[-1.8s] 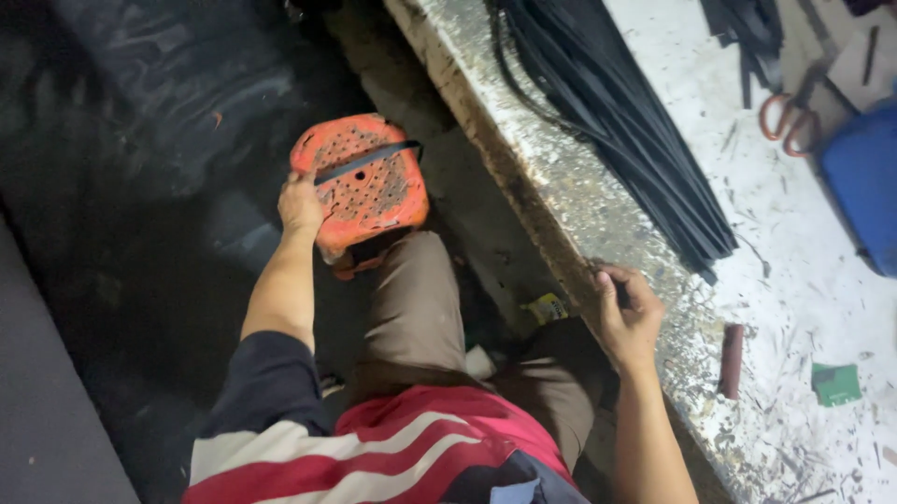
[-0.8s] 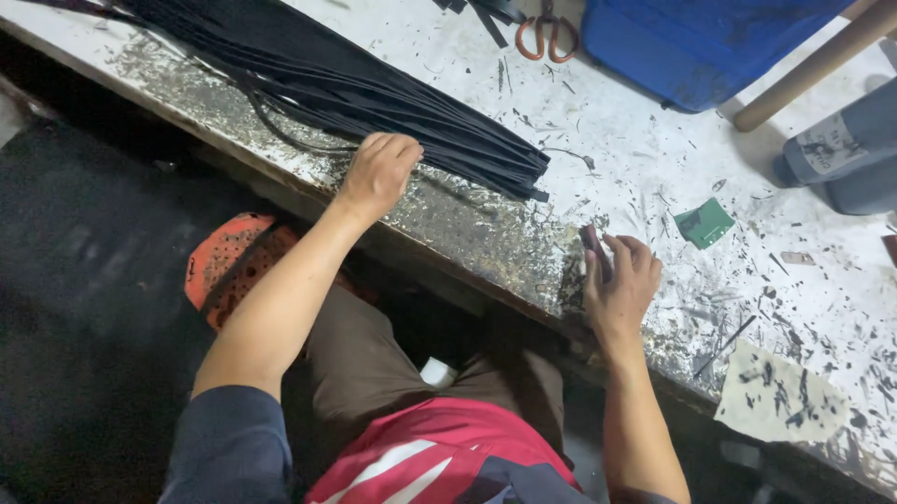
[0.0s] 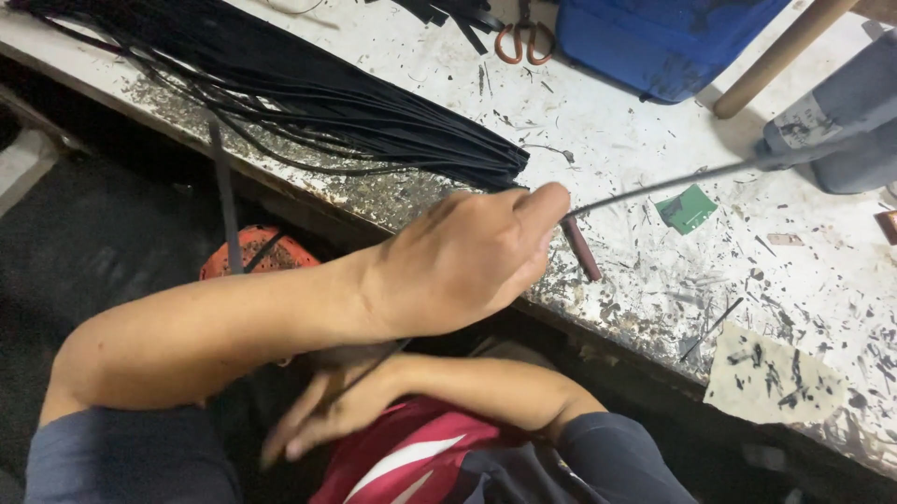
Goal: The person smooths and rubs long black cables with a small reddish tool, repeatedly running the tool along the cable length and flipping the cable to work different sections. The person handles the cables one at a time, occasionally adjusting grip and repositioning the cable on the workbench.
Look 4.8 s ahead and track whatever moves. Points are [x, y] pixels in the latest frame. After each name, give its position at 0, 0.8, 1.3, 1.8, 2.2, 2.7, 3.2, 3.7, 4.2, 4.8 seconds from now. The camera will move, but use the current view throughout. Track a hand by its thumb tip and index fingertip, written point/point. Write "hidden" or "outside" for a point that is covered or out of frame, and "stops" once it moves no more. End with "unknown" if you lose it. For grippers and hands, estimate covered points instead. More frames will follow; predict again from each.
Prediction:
long flat black cable: [233, 252] [432, 343] [420, 309] [402, 308] [396, 319] stops
small reddish tool: [582, 249] hidden hidden [579, 240] [564, 213] [537, 235] [554, 243] [530, 221] [556, 189] [562, 190]
left hand: [537, 240]/[534, 235] [520, 198]/[520, 177] [538, 176]/[540, 190] [528, 212]/[539, 211] [515, 222]/[531, 209] [513, 205]/[532, 201] [511, 215]/[527, 199] [514, 234]/[530, 223] [510, 236]/[529, 222] [507, 234]/[524, 223]
right hand: [294, 453]/[268, 464] [545, 187]/[522, 181] [552, 185]/[544, 197] [574, 268]/[593, 242] [593, 249]/[591, 218] [554, 256]/[547, 235] [547, 250]/[546, 233] [545, 238]/[521, 220] [570, 213]/[553, 181] [571, 208]/[554, 180]

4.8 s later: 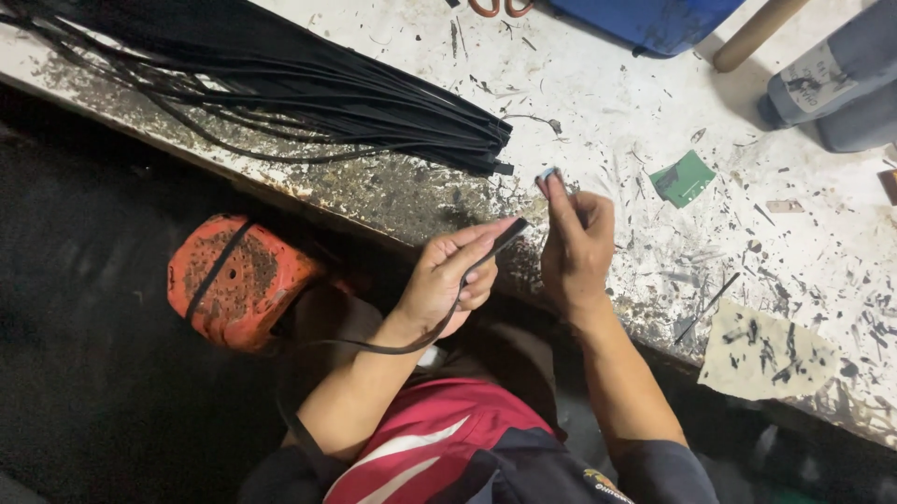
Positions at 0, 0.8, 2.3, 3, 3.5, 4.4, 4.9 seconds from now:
long flat black cable: [367, 346] [364, 341] [371, 323] [370, 330] [371, 328] [374, 322] [380, 319]
small reddish tool: [551, 185] [529, 195] [490, 237] [526, 192] [495, 225] [542, 201] [536, 156]
left hand: [491, 238]/[510, 223] [484, 232]/[503, 217] [488, 226]/[495, 239] [482, 228]/[483, 250] [483, 224]/[482, 243] [485, 214]/[488, 236] [489, 223]/[491, 247]
right hand: [561, 203]/[541, 175] [549, 216]/[527, 187] [499, 258]/[489, 237] [536, 207]/[520, 187] [509, 235]/[490, 219] [503, 214]/[533, 188] [545, 168]/[530, 170]

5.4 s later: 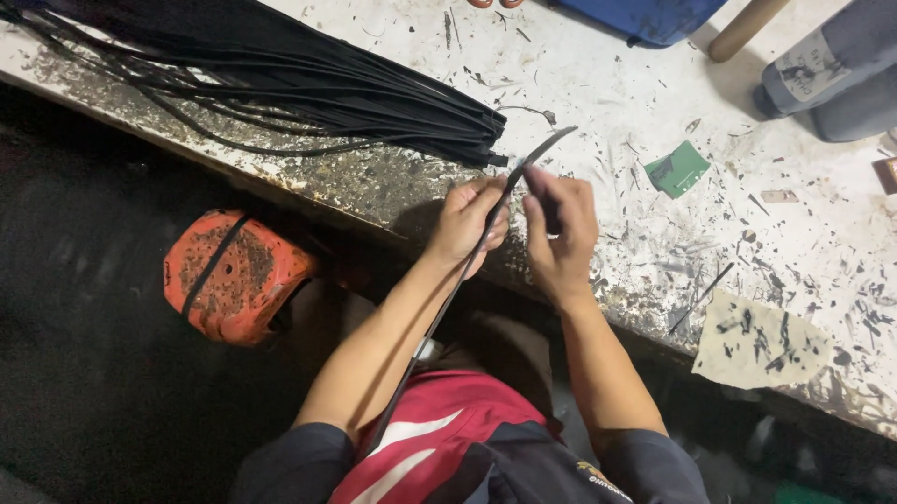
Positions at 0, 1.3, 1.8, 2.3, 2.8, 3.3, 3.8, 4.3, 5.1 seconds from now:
small reddish tool: [541, 192] [535, 141] [530, 145] [466, 233] [493, 188] [485, 208] [448, 272] [456, 246] [461, 239]
left hand: [505, 175]/[506, 197] [515, 159]/[519, 175] [513, 157]/[515, 176] [504, 153]/[507, 171] [510, 154]/[508, 169] [512, 157]/[511, 169] [507, 154]/[505, 169] [501, 153]/[501, 170] [500, 151]/[500, 168]
right hand: [532, 191]/[534, 160] [549, 164]/[534, 141] [546, 167]/[530, 140] [506, 249]/[473, 231] [527, 209]/[494, 188] [514, 229]/[490, 205] [487, 278]/[450, 268] [492, 269]/[460, 246] [497, 263]/[471, 237]

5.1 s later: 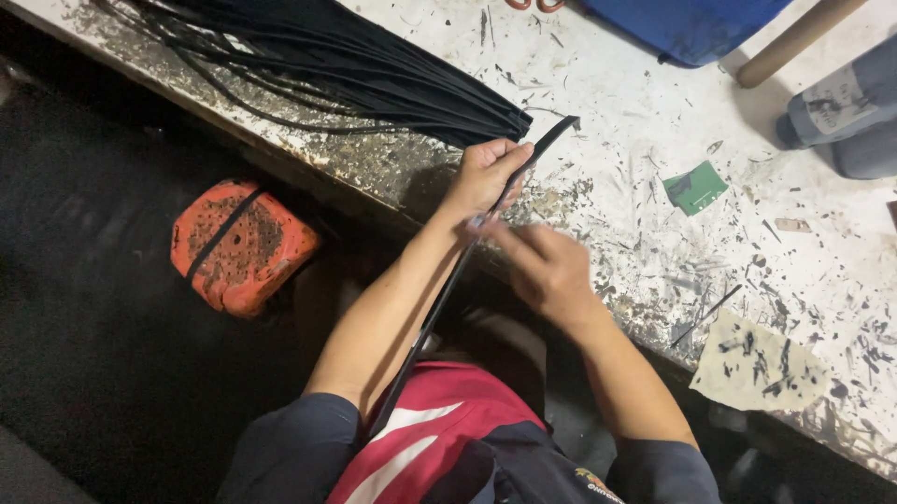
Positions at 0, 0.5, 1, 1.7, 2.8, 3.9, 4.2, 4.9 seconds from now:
long flat black cable: [437, 305] [445, 309] [448, 312] [454, 295] [445, 295] [467, 276] stops
small reddish tool: [482, 227] [443, 291] [502, 215] [554, 155] [489, 204] [557, 144] [571, 104] [495, 206]
left hand: [528, 146]/[525, 163] [533, 149]/[530, 163] [533, 149]/[531, 163] [542, 134]/[544, 148] [530, 144]/[527, 160] [506, 141]/[512, 173] [518, 169]/[519, 189] [527, 159]/[529, 176]
right hand: [514, 255]/[492, 225] [477, 309]/[451, 291] [537, 235]/[511, 214] [531, 181]/[545, 160] [516, 234]/[497, 207] [540, 144]/[569, 116] [546, 112]/[595, 70] [509, 230]/[499, 200]

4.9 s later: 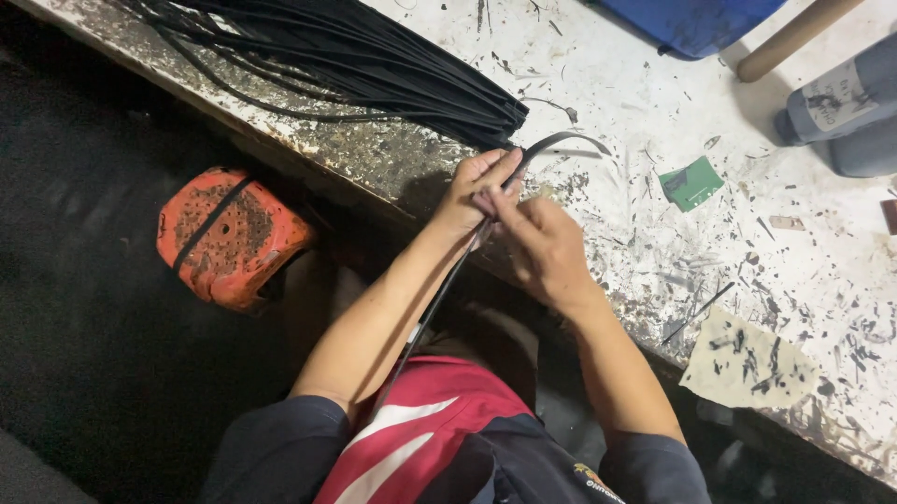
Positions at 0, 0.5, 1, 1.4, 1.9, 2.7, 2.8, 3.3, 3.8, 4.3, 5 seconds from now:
long flat black cable: [455, 269] [458, 269] [451, 279] [452, 284] [449, 292] [460, 291] [457, 294] [462, 291] [470, 281] [478, 260] [459, 281]
small reddish tool: [489, 202] [523, 163] [470, 241] [477, 229] [456, 269] [418, 335] [459, 260] [405, 356] [427, 303] [429, 294] [460, 247]
right hand: [503, 226]/[493, 196] [535, 190]/[518, 159] [504, 259]/[472, 236] [500, 253]/[478, 225] [492, 290]/[461, 269] [441, 360]/[422, 339] [489, 282]/[461, 260] [418, 371]/[410, 364] [442, 325]/[440, 310] [452, 306]/[432, 296] [488, 267]/[464, 249]

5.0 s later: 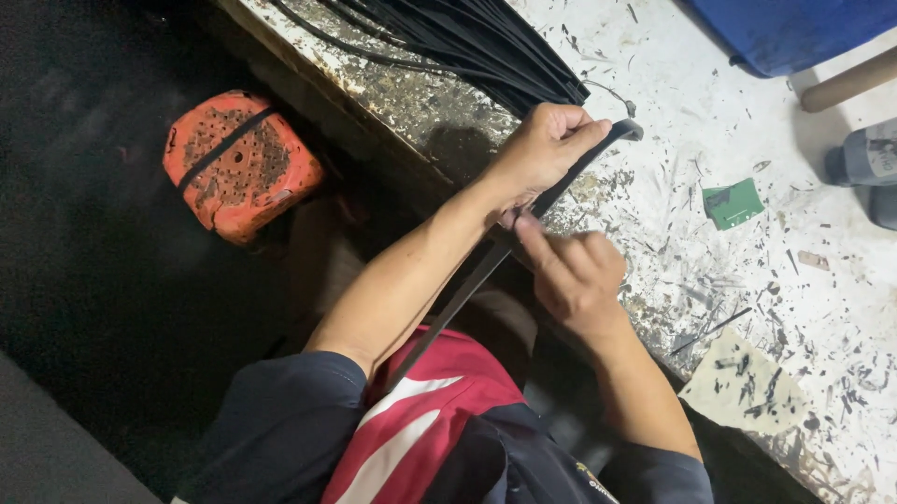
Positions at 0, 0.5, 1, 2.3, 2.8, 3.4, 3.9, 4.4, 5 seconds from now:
small reddish tool: [517, 221] [506, 243] [530, 216] [532, 220] [429, 350] [427, 336] [414, 363] [404, 359] [397, 367]
left hand: [603, 129]/[596, 153] [608, 128]/[601, 150] [614, 134]/[602, 158] [605, 136]/[596, 157] [614, 133]/[598, 160] [613, 120]/[589, 150] stops
right hand: [541, 247]/[523, 224] [527, 264]/[506, 249] [546, 235]/[528, 220] [548, 247]/[535, 222] [436, 363]/[434, 363] [436, 346]/[430, 350] [408, 370]/[404, 367] [415, 389]/[415, 382] [401, 377]/[389, 376]

